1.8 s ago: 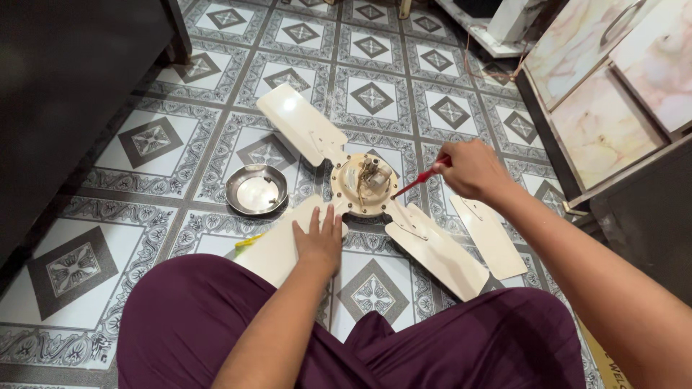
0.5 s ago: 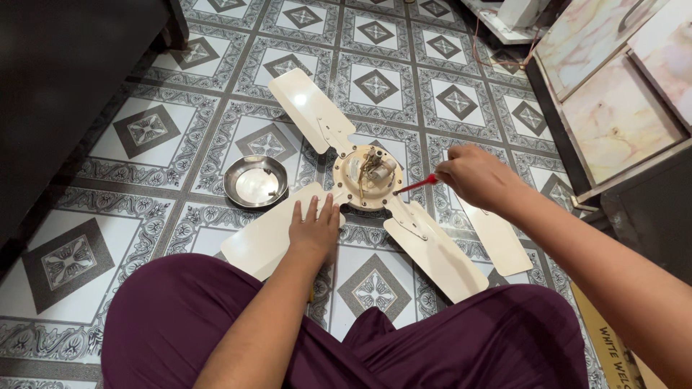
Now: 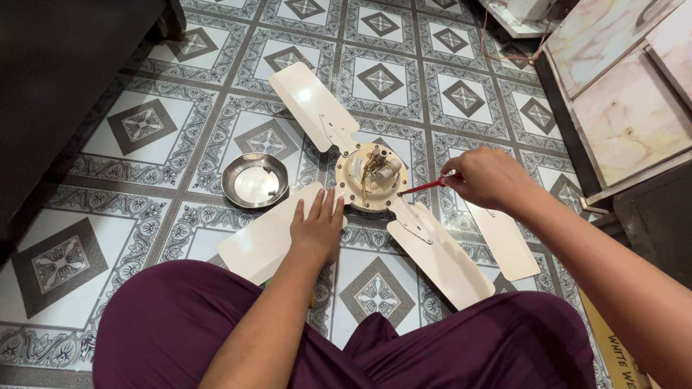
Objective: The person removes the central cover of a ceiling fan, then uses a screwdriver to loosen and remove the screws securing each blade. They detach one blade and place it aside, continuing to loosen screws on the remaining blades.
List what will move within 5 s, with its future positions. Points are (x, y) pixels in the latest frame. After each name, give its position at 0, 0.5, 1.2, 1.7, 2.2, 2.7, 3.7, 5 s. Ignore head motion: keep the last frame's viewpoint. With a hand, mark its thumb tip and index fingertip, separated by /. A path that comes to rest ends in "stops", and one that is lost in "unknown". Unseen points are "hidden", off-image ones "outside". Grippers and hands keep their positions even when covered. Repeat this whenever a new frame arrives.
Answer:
red screwdriver: (438, 183) (434, 188) (435, 197) (440, 181) (434, 186) (430, 184) (431, 191) (433, 191)
left hand: (327, 240)/(340, 196) (353, 225)/(341, 191) (334, 220)/(331, 185) (331, 231)/(332, 187) (330, 231)/(333, 188) (333, 230)/(335, 186) stops
right hand: (449, 183)/(447, 177) (441, 193)/(435, 184) (441, 195)/(438, 190) (446, 179)/(456, 172) (439, 186)/(447, 178) (437, 187)/(440, 178) (432, 199)/(448, 193) (440, 193)/(465, 188)

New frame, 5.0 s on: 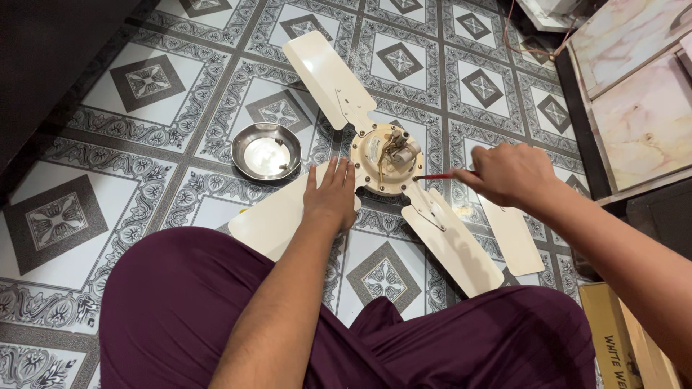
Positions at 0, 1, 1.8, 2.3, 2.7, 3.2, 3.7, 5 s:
red screwdriver: (451, 176) (461, 170) (460, 167) (459, 168) (459, 166) (453, 169) (457, 171) (471, 164)
right hand: (460, 179)/(484, 177) (478, 167)/(482, 163) (476, 166)/(481, 161) (475, 166)/(481, 162) (476, 165)/(481, 160) (468, 170)/(464, 161) (464, 175)/(472, 166) (487, 170)/(487, 162)

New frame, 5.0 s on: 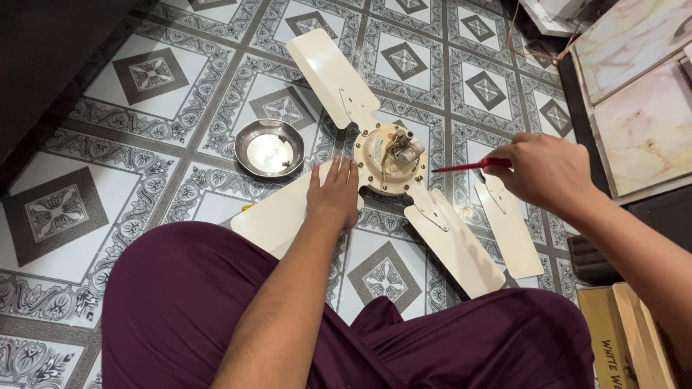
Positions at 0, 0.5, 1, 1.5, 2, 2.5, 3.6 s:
red screwdriver: (476, 165) (466, 170) (462, 170) (462, 165) (461, 165) (460, 167) (459, 173)
right hand: (492, 171)/(492, 163) (479, 176)/(481, 168) (471, 175)/(474, 166) (472, 170)/(474, 162) (472, 167)/(468, 158) (470, 167)/(474, 161) (469, 169)/(473, 164)

